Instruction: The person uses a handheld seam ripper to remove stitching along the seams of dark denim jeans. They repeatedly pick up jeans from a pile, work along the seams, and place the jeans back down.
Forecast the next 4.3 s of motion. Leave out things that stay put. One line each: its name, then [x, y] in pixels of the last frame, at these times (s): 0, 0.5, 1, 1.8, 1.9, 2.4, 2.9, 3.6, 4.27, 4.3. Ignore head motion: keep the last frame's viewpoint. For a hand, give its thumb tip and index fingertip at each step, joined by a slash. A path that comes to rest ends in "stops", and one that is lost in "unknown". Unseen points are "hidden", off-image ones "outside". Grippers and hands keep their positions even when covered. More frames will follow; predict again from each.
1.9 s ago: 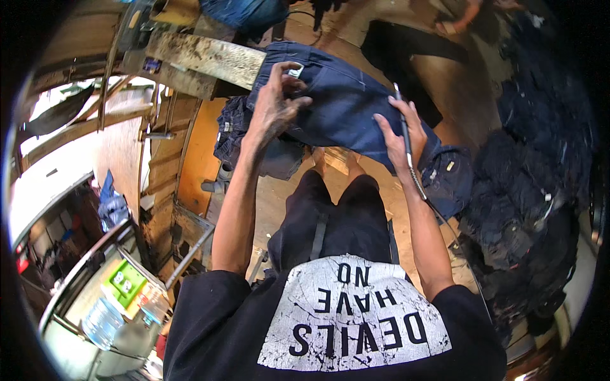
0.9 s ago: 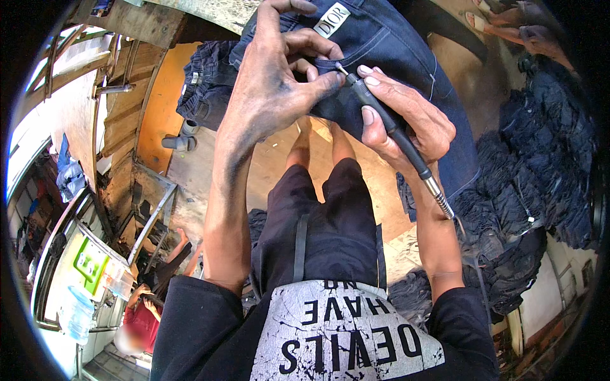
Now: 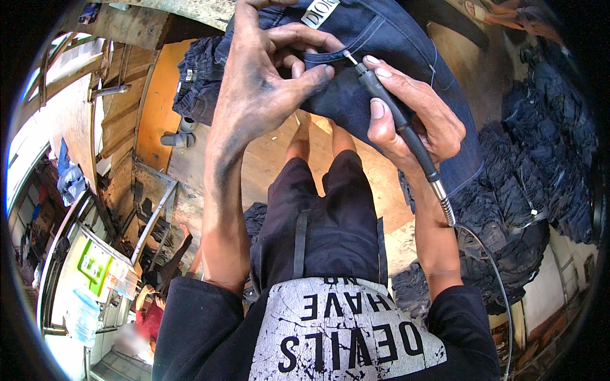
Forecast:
black pen-shaped corded seam tool: [400, 122] [401, 119] [404, 114] [412, 106] [413, 106] [413, 97] [413, 88] [415, 112] [465, 140] [467, 143]
dark blue denim jeans: [386, 48] [385, 48] [384, 49] [357, 78] [358, 77] [355, 77] [351, 76] [360, 52] [272, 31] [271, 30]
left hand: [334, 70]/[291, 6] [330, 68]/[293, 2] [326, 68]/[292, 6] [314, 76]/[320, 26] [310, 76]/[335, 35] [306, 75]/[312, 15] [309, 73]/[329, 19] [338, 68]/[299, 9] [418, 95]/[432, 36] [421, 102]/[436, 45]
right hand: [373, 99]/[380, 70] [380, 94]/[384, 64] [379, 90]/[387, 65] [386, 82]/[397, 53] [389, 86]/[397, 60] [387, 73]/[398, 50] [387, 63]/[396, 43] [390, 82]/[393, 61] [464, 116]/[464, 95] [466, 117]/[467, 97]

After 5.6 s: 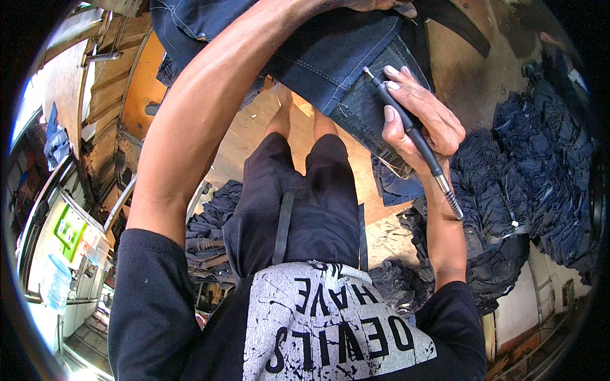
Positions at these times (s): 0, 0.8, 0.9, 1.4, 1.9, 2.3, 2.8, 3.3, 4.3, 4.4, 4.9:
black pen-shaped corded seam tool: [410, 130] [416, 121] [413, 122] [448, 130] [403, 149] [380, 161] [382, 158] [389, 155] [392, 150] [393, 151] [400, 148]
dark blue denim jeans: [315, 52] [316, 48] [316, 47] [246, 22] [287, 51] [285, 58] [284, 61] [287, 60] [291, 52] [293, 53] [287, 52]
left hand: [409, 12]/outside [409, 11]/outside [408, 10]/outside [406, 4]/outside [315, 102]/[311, 102] [314, 108]/[308, 106] [313, 108]/[306, 108] [312, 109]/[307, 107] [304, 102]/[302, 101] stops
right hand: [389, 103]/[391, 85] [397, 96]/[401, 77] [396, 98]/[394, 76] [437, 109]/[446, 87] [388, 123]/[391, 103] [364, 138]/[361, 120] [366, 135]/[364, 119] [377, 131]/[375, 110] [382, 129]/[381, 108] [382, 129]/[382, 107] [390, 124]/[391, 102]

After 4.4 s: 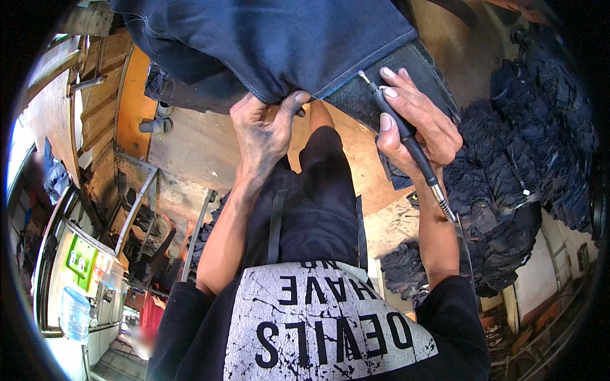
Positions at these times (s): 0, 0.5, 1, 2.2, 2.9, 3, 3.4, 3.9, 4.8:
black pen-shaped corded seam tool: [405, 133] [412, 129] [418, 123] [400, 135] [437, 80] [445, 111] [438, 107] [538, 167] [413, 89]
dark blue denim jeans: [281, 43] [275, 42] [275, 40] [277, 45] outside [284, 6] [298, 14] [485, 125] outside
left hand: [301, 93]/[298, 93] [303, 92]/[300, 94] [302, 94]/[299, 96] [305, 97]/[302, 96] [339, 114]/[318, 101] [204, 58]/[209, 56] [156, 7]/[158, 7] [438, 55]/[416, 37] [251, 24]/outside
right hand: [389, 111]/[387, 87] [397, 104]/[396, 81] [402, 98]/[406, 74] [384, 112]/[383, 91] [391, 32]/[416, 16] [414, 52]/[435, 41] [436, 68]/[447, 59] [551, 142]/[559, 149] [393, 43]/[382, 26]

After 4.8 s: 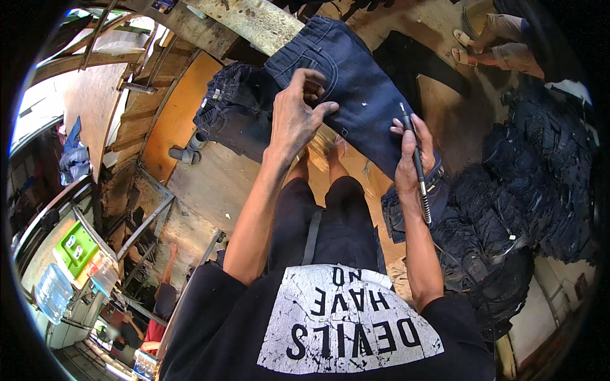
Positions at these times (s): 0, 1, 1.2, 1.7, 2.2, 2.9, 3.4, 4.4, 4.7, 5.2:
black pen-shaped corded seam tool: [415, 152] [368, 134] [367, 132] [368, 127] [371, 121] [373, 115] [371, 109] [373, 111] [385, 120] [412, 153]
dark blue denim jeans: [357, 90] [357, 86] [360, 84] [359, 84] [357, 84] [349, 91] [345, 96] [346, 103] [350, 99] [328, 87]
left hand: [338, 105]/[320, 78] [331, 110]/[306, 73] [328, 110]/[303, 70] [333, 112]/[304, 73] [332, 110]/[302, 73] [332, 112]/[303, 75] [335, 113]/[306, 75] [335, 120]/[322, 80] [324, 108]/[305, 71] [363, 120]/[315, 112]
right hand: [407, 129]/[403, 119] [352, 120]/[348, 105] [354, 120]/[350, 104] [355, 117]/[352, 100] [357, 112]/[356, 95] [358, 106]/[360, 90] [357, 103]/[359, 88] [358, 103]/[360, 87] [369, 105]/[371, 91] [401, 128]/[403, 116]

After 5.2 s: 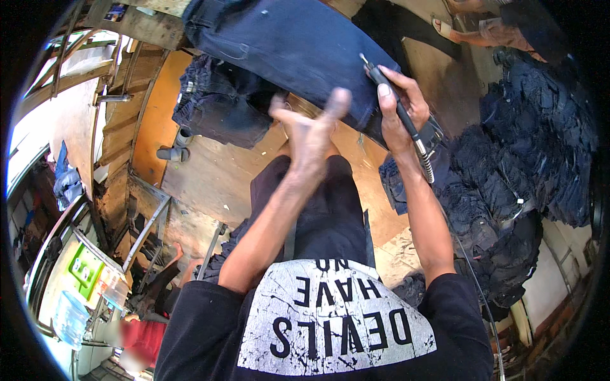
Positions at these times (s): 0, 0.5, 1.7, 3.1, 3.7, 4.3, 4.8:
black pen-shaped corded seam tool: [400, 112] [415, 136] [396, 149] [405, 142] [398, 145] [402, 139] [408, 137]
dark blue denim jeans: [291, 52] [313, 63] [329, 87] [323, 81] stops
left hand: [334, 81]/[283, 84] [376, 109]/[327, 81] [348, 123]/[328, 128] [331, 117]/[324, 121] [332, 117]/[326, 116] stops
right hand: [382, 85]/[384, 71] [400, 117]/[402, 103] [379, 136]/[376, 122] [391, 127]/[388, 112] [383, 134]/[379, 119] [390, 128]/[387, 111] [396, 123]/[392, 106]

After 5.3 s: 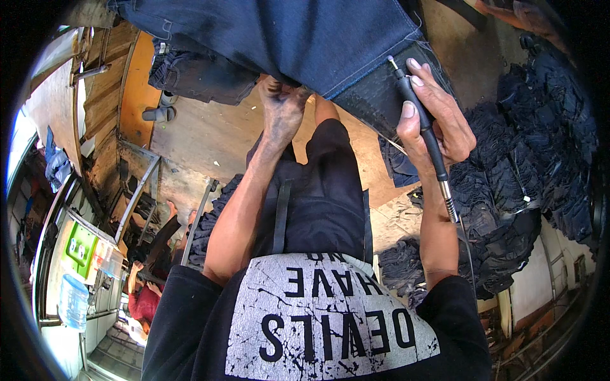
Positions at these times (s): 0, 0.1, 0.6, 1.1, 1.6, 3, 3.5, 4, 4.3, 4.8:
black pen-shaped corded seam tool: [424, 126] [427, 123] [427, 123] [403, 138] [491, 150] [430, 233] [311, 181] [408, 215] [422, 211] [433, 197]
dark blue denim jeans: [300, 40] [300, 40] [307, 40] [319, 37] outside [400, 170] [212, 70] stops
dark denim jeans with yellow tag: [398, 166] [398, 166] [398, 166] [398, 166] [398, 166] [398, 166] [398, 166] [398, 166] [452, 164] [474, 177]
left hand: [312, 83]/[307, 80] [312, 83]/[307, 79] [312, 83]/[307, 81] [310, 84]/[310, 78] [246, 69]/[193, 33] [364, 159]/[377, 150] [156, 121]/[134, 109] [382, 142]/[398, 128] [418, 124]/[434, 128] [435, 173]/[446, 175]
right hand: [407, 102]/[412, 77] [411, 99]/[416, 74] [413, 99]/[415, 73] [388, 116]/[384, 92] [497, 105]/[489, 67] [438, 215]/[443, 212] [293, 168]/[303, 156] [412, 197]/[417, 197] [425, 194]/[430, 194] [429, 179]/[447, 187]

